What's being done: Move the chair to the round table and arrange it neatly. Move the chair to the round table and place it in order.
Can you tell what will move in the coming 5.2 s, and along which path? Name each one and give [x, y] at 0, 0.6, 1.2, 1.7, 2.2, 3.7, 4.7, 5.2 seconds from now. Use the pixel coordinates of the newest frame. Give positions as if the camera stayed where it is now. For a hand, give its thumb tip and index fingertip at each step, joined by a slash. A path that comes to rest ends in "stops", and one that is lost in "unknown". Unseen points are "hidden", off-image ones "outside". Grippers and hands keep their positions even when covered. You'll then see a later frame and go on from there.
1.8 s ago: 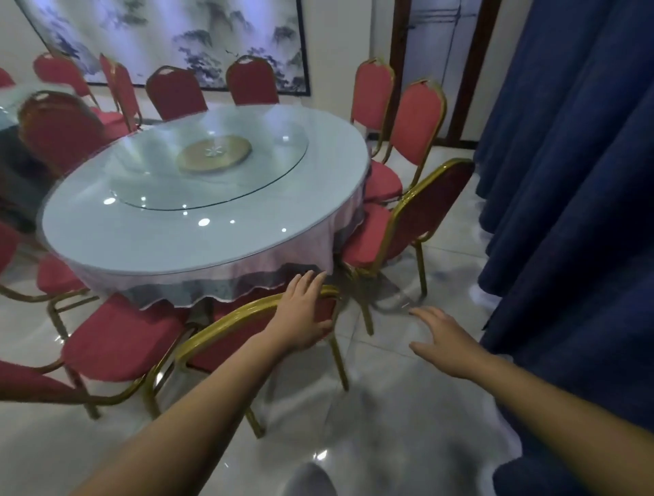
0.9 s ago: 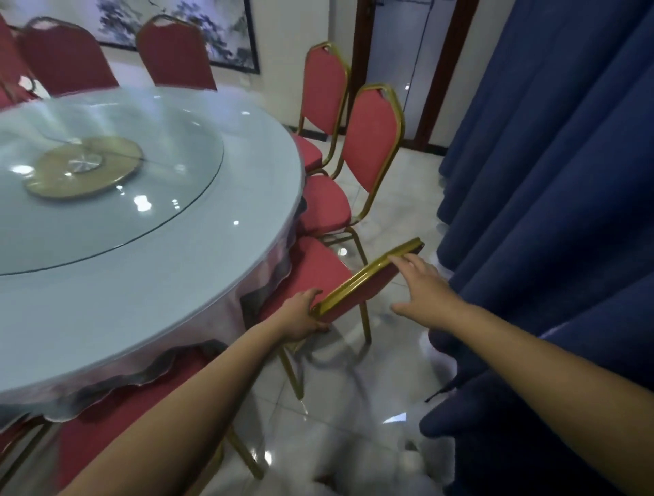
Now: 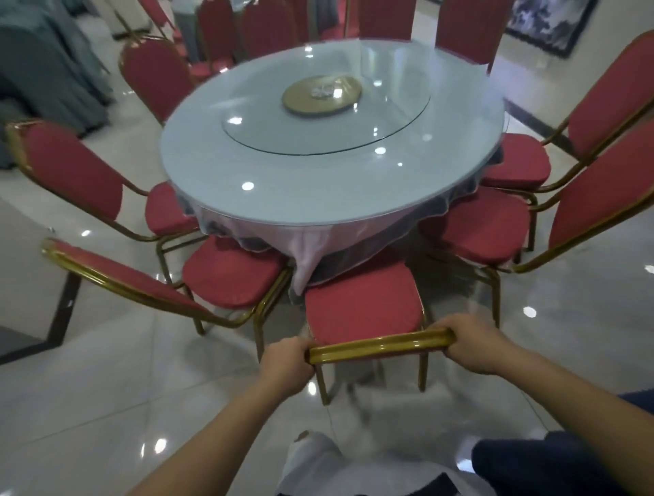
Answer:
red chair with gold frame: [368, 322] [368, 300] [415, 282] stops
red chair with gold frame: [547, 220] [547, 220] [547, 220] [547, 220] [547, 220] [532, 220] [529, 223] [532, 228]
left hand: [312, 361]/[323, 357] [308, 333]/[334, 327] [460, 313]/[448, 273] [560, 238]/[552, 208] [643, 170]/[620, 154] outside outside outside
right hand: [442, 346]/[430, 348] [442, 316]/[422, 316] [509, 280]/[508, 263] [629, 212]/outside outside outside outside outside

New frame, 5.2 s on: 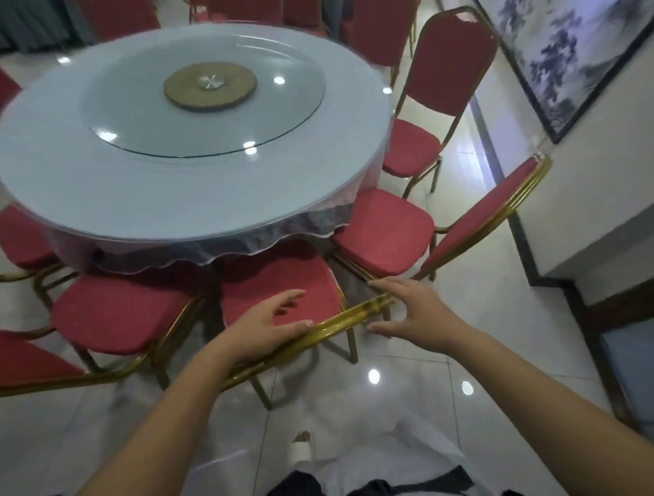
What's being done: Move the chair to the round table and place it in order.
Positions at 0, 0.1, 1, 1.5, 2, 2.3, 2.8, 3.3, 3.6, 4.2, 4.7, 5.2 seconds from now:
red chair with gold frame: [439, 225] [439, 225] [447, 215] [428, 220] [413, 197] [412, 196] [399, 188] stops
red chair with gold frame: [437, 87] [437, 87] [437, 87] [437, 87] [437, 87] [437, 87] [437, 87] [437, 87] [437, 87] [438, 98] [431, 103] [407, 104]
left hand: [317, 326]/[311, 290] [355, 312]/[344, 273] [518, 244]/[488, 210] [496, 220]/[491, 195] [508, 167]/[495, 154] [510, 164]/[499, 162] [540, 95]/[525, 89] [500, 67]/[484, 58] [488, 41]/[472, 37] [487, 17]/[464, 29] [492, 41]/[483, 36] [485, 44]/[474, 40]
right hand: [364, 326]/[366, 281] [403, 308]/[403, 272] [541, 213]/[533, 181] [526, 165]/[516, 165] [505, 125]/[498, 130] [512, 123]/[500, 122] [551, 83]/[536, 75] [522, 35]/[510, 29] [499, 10]/[487, 6] [463, 15]/[461, 21] outside/[465, 8] [473, 24]/[468, 23]

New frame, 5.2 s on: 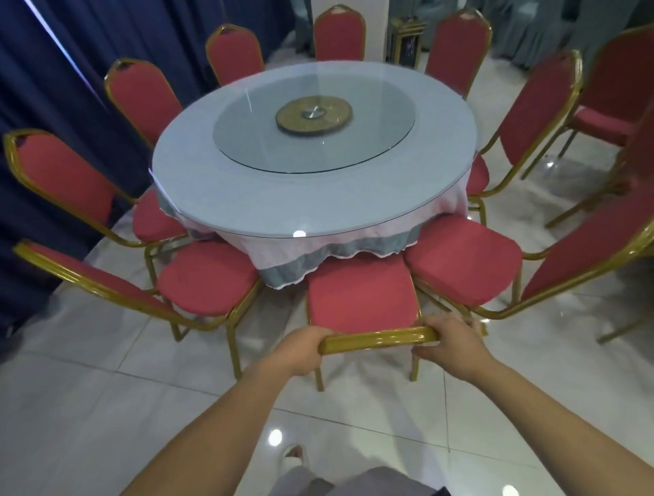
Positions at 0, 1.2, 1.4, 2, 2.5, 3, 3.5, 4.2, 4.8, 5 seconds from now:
red chair with gold frame: [366, 312] [444, 276] stops
red chair with gold frame: [531, 256] [531, 256] [531, 256] [531, 256] [546, 241] [555, 239] [589, 238] [575, 207] [629, 186] [629, 186]
left hand: [315, 352]/[346, 338] [400, 304]/[406, 256] [499, 307]/[509, 255] [650, 273]/[642, 232] outside outside/[624, 239] outside/[647, 248] [604, 237]/[607, 231] outside outside
right hand: [409, 348]/[416, 337] [449, 303]/[469, 269] [581, 319]/[608, 285] outside outside outside outside [640, 181]/[642, 182] outside outside

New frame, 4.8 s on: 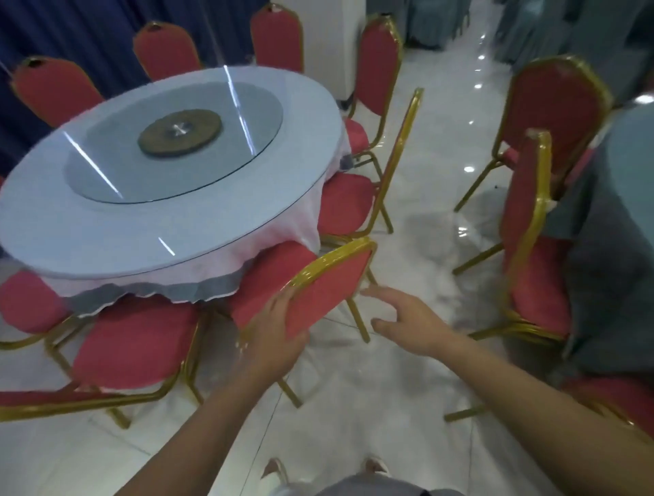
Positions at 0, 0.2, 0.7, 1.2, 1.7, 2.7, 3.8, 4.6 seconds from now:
red chair with gold frame: [613, 404] [613, 404] [613, 404] outside outside outside stops
red chair with gold frame: [536, 245] [536, 245] [536, 245] [536, 245] [536, 245] [530, 240] [499, 223] [501, 220]
left hand: [310, 328]/[299, 285] [394, 349]/[402, 307] [584, 432]/[638, 393] [627, 443]/outside outside [570, 162]/[542, 139] [515, 135]/[513, 131] [591, 242]/[631, 237]
right hand: [374, 324]/[360, 292] [460, 348]/[454, 317] outside outside outside [564, 267]/[608, 254] [485, 188]/[504, 170] [636, 272]/outside

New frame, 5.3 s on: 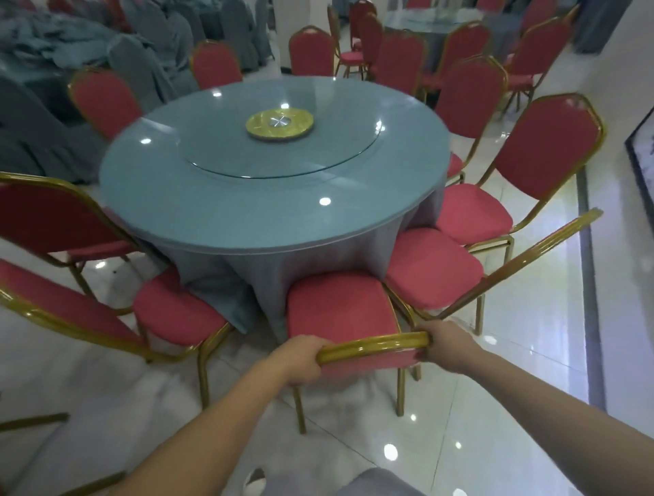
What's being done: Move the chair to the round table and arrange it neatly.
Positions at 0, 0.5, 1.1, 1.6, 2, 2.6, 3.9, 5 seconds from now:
red chair with gold frame: [347, 327] [331, 322] [447, 227] stops
red chair with gold frame: [470, 266] [470, 266] [470, 266] [470, 266] [470, 266] [459, 279] [480, 246] [517, 199]
left hand: [322, 370]/[346, 354] [294, 358]/[317, 339] [351, 311]/[352, 293] [501, 266]/[506, 253] [590, 231]/[591, 211] [592, 183]/[564, 188] [567, 234]/[575, 230] [599, 129]/[578, 123]
right hand: [415, 359]/[413, 346] [388, 338]/[386, 338] [395, 317]/[403, 287] [544, 285]/[547, 265] [651, 253]/[646, 238] [595, 221]/[574, 212] [590, 190]/[580, 196] [617, 112]/[604, 103]

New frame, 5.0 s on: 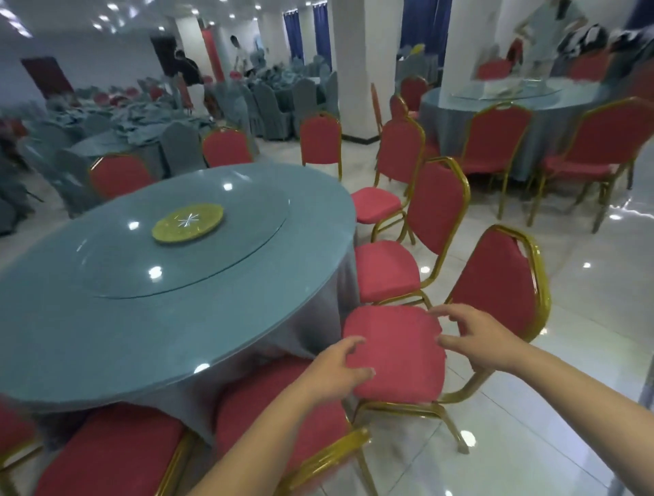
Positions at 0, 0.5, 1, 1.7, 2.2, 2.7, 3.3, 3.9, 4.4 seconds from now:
red chair with gold frame: [450, 327] [450, 327] [450, 327] [449, 311] [443, 305] [447, 271] [425, 276] [434, 267] [434, 267]
left hand: [375, 369]/[368, 337] [488, 306]/[473, 283] [483, 253]/[468, 241] [570, 274]/[530, 268] [530, 284]/[515, 266] [502, 265]/[507, 260] [479, 272]/[482, 266] [516, 206]/[495, 196] [531, 191]/[513, 183]
right hand: [433, 339]/[423, 313] [530, 278]/[522, 261] [499, 227]/[487, 223] [543, 234]/[518, 245] [511, 229]/[504, 238] [511, 219]/[511, 223] [482, 225]/[486, 228] [523, 200]/[503, 193] [540, 169]/[525, 164]

